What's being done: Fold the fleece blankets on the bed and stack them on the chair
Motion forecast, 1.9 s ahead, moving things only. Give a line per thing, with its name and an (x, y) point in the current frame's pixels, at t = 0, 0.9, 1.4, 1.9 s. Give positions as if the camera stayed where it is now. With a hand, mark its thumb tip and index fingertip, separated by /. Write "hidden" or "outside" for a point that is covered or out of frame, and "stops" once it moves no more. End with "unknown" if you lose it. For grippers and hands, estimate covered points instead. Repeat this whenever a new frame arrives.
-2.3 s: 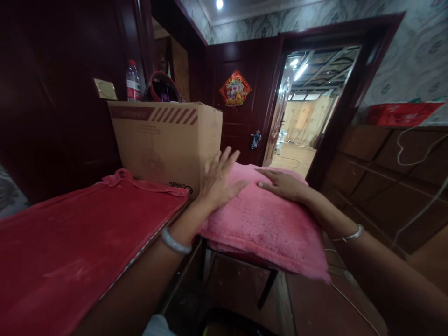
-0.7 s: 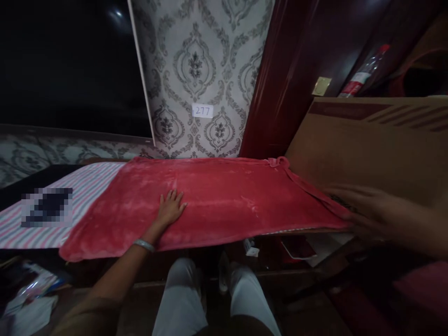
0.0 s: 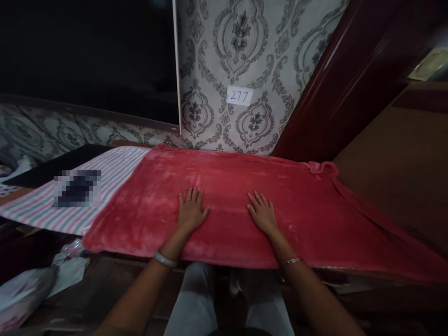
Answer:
red fleece blanket: (231, 205) (231, 205) (245, 208) (248, 207)
left hand: (208, 207)/(202, 193) (130, 214)/(119, 206) (106, 209)/(104, 211) (116, 194)/(109, 198)

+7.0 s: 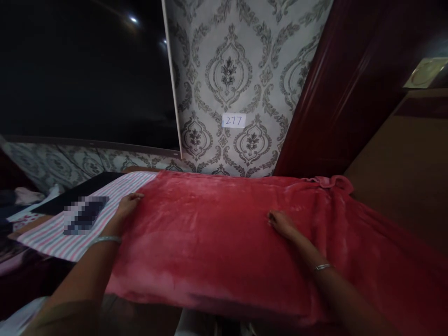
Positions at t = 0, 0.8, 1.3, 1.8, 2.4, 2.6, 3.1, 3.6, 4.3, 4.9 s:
red fleece blanket: (255, 238) (264, 241) (268, 249) (267, 252) (262, 253) (258, 255) (256, 256) (253, 255) (276, 248) (328, 225)
left hand: (143, 198)/(143, 198) (124, 215)/(128, 210) (125, 251)/(132, 234) (115, 218)/(120, 210) (83, 192)/(101, 182) (75, 190)/(95, 182) (60, 188)/(82, 180) (61, 192)/(84, 184) (46, 163)/(65, 157) (77, 108)/(89, 114)
right hand: (270, 221)/(268, 221) (299, 232)/(293, 232) (291, 241)/(287, 239) (280, 237)/(274, 235) (259, 233)/(256, 218) (251, 229)/(248, 212) (239, 220)/(240, 206) (235, 223)/(233, 215) (313, 175)/(305, 173) (410, 141)/(393, 133)

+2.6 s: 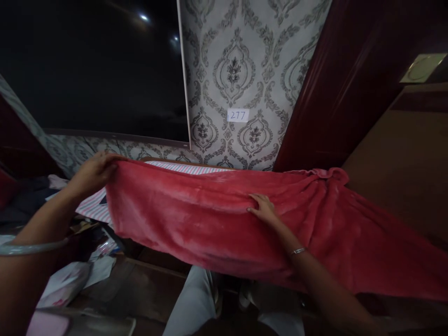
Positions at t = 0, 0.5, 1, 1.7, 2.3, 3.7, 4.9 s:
red fleece blanket: (252, 224) (250, 224) (248, 224) (261, 209) (297, 187) (309, 211) (296, 184)
left hand: (116, 165)/(127, 161) (108, 161)/(119, 159) (109, 164)/(120, 162) (104, 141)/(111, 139) (128, 104)/(133, 108) (167, 192)/(166, 188) (90, 87)/(94, 77)
right hand: (249, 208)/(247, 195) (238, 201)/(240, 190) (235, 203)/(234, 198) (298, 158)/(292, 157) (368, 128)/(360, 122) (358, 136)/(351, 132) (362, 122)/(353, 118)

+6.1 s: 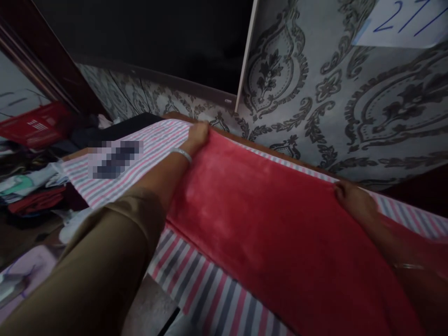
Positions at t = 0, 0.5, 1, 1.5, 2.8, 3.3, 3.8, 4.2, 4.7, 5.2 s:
red fleece blanket: (294, 238) (287, 228) (260, 216) (244, 207) hidden (301, 227) (323, 238) (321, 239) (312, 234) (323, 244)
left hand: (206, 131)/(207, 127) (185, 154)/(182, 155) (151, 191)/(157, 191) (141, 182)/(145, 183) unknown
right hand: (336, 185)/(332, 187) (331, 186)/(327, 190) (262, 161)/(261, 163) (222, 141)/(225, 141) (279, 240)/(275, 215) unknown

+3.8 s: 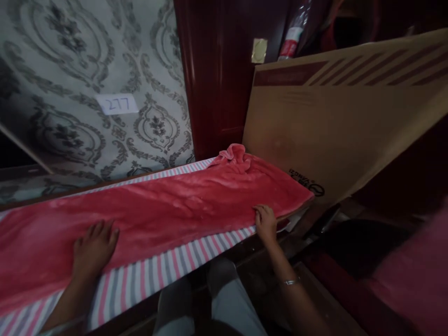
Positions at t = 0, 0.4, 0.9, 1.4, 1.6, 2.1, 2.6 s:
right hand: (257, 213)/(250, 208) (255, 212)/(249, 208) (203, 224)/(199, 216) (213, 214)/(211, 215) (222, 208)/(219, 210) (183, 217)/(177, 208) (175, 227)/(175, 211)

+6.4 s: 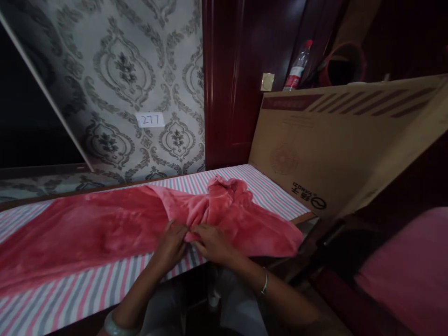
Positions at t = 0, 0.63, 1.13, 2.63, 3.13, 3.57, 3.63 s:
red fleece blanket: (168, 219) (161, 233) (162, 237) (146, 235) (149, 233) stops
left hand: (186, 241)/(193, 236) (149, 253)/(152, 247) (147, 254)/(152, 246) (142, 234)/(137, 239) (147, 223)/(147, 229) unknown
right hand: (193, 242)/(184, 239) (240, 209)/(240, 207) unknown

